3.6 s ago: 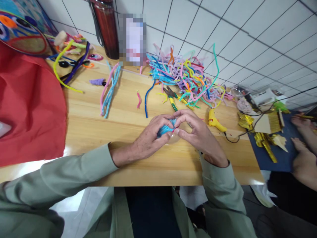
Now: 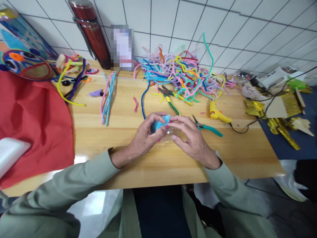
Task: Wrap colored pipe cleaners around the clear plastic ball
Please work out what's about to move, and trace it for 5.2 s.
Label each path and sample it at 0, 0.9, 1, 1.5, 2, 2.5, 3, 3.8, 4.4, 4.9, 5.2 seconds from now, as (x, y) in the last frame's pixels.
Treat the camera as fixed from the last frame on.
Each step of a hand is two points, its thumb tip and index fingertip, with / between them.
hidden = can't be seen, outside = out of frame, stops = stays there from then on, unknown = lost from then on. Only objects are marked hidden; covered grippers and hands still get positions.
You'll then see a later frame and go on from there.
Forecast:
left hand: (168, 127)/(164, 125) (165, 126)/(165, 124) (165, 127)/(164, 124) (165, 124)/(163, 125) (166, 123)/(162, 123) (165, 123)/(160, 121) (161, 123)/(162, 121) (163, 132)/(170, 124) stops
right hand: (171, 136)/(165, 126) (171, 135)/(165, 125) (171, 134)/(165, 125) (169, 136)/(169, 117) (169, 137)/(165, 124) (162, 140)/(166, 119) (165, 139)/(165, 119) (171, 135)/(167, 127) stops

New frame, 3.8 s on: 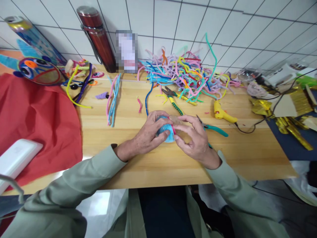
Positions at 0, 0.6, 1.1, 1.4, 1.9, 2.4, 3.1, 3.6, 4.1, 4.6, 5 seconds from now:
clear plastic ball wrapped with blue and pink pipe cleaners: (171, 129) (171, 129) (172, 130) (171, 130) (171, 129) (171, 129) (169, 131) (172, 127) (171, 128) (167, 124) (167, 123)
left hand: (168, 132)/(174, 124) (168, 132)/(174, 124) (168, 132)/(174, 126) (168, 131)/(174, 125) (168, 131)/(174, 125) (168, 131)/(173, 124) (169, 127)/(171, 118) (173, 143)/(171, 116) (173, 144)/(172, 116) (167, 129)/(163, 111) (172, 140)/(164, 109)
right hand: (175, 135)/(171, 128) (174, 134)/(171, 128) (174, 134)/(170, 129) (174, 134)/(170, 129) (174, 134)/(170, 128) (173, 136)/(174, 121) (167, 140)/(170, 116) (173, 137)/(172, 115) (174, 135)/(174, 116) (169, 135)/(173, 113) (171, 132)/(173, 113)

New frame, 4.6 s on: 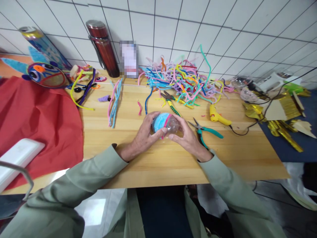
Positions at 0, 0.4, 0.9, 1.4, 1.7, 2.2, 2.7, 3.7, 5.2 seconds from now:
clear plastic ball wrapped with blue and pink pipe cleaners: (165, 125) (166, 125) (166, 125) (166, 126) (166, 124) (167, 126) (166, 124) (163, 123) (162, 118)
left hand: (166, 130)/(161, 113) (170, 140)/(162, 111) (169, 142)/(163, 113) (169, 140)/(163, 113) (169, 139)/(160, 110) (170, 144)/(164, 113) (168, 139)/(161, 111) (168, 140)/(161, 110) (166, 128)/(159, 105)
right hand: (167, 135)/(171, 115) (169, 133)/(171, 115) (176, 134)/(174, 111) (172, 136)/(174, 111) (172, 135)/(171, 112) (168, 140)/(172, 113) (169, 134)/(175, 114) (173, 134)/(174, 115) (183, 130)/(183, 131)

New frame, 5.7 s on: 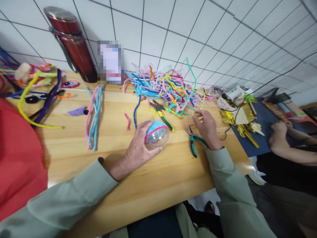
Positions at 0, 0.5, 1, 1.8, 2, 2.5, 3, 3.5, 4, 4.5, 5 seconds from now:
clear plastic ball wrapped with blue and pink pipe cleaners: (157, 136) (159, 139) (160, 138) (163, 142) stops
left hand: (161, 146)/(154, 122) (162, 152)/(157, 126) (167, 154)/(159, 124) (168, 163)/(162, 127) (168, 165)/(163, 128) (169, 166)/(162, 128) (168, 167)/(163, 129) (168, 168)/(165, 130) (169, 165)/(166, 130) stops
right hand: (195, 116)/(194, 115) (191, 123)/(190, 120) (173, 140)/(173, 125) (168, 153)/(171, 130) (168, 154)/(171, 131) stops

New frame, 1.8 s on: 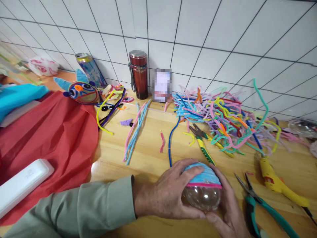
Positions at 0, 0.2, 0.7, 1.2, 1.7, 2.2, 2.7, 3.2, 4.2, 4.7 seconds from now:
left hand: (204, 229)/(205, 168) (204, 231)/(205, 169) outside/(206, 171) (205, 237)/(206, 172) outside/(207, 173) (207, 237)/(208, 172) (206, 236)/(207, 172) (207, 236)/(208, 172) (208, 233)/(208, 172) (210, 232)/(209, 173)
right hand: (206, 210)/(214, 172) (205, 209)/(214, 173) (204, 209)/(215, 175) (203, 210)/(212, 172) (203, 208)/(212, 173) (203, 208)/(211, 173) (201, 207)/(211, 172) stops

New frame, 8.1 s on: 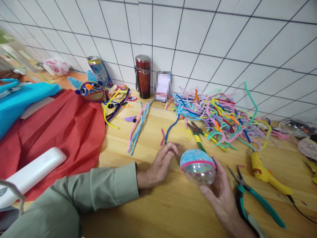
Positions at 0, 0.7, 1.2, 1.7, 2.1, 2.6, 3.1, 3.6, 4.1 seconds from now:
clear plastic ball wrapped with blue and pink pipe cleaners: (198, 168) (198, 167) (193, 167) (190, 166) (191, 172) stops
left hand: (174, 150)/(176, 156) (180, 153)/(183, 152) (198, 191)/(192, 150) (195, 184)/(186, 148) (196, 194)/(188, 154) (196, 197)/(190, 156) (194, 191)/(190, 157) (196, 195)/(191, 157) (197, 195)/(193, 156)
right hand: (200, 181)/(212, 160) (202, 180)/(211, 159) (199, 181)/(205, 156) (199, 182)/(215, 159) (198, 184)/(205, 158) (197, 189)/(201, 159) (191, 185)/(200, 153) (193, 188)/(201, 157) (194, 187)/(201, 157)

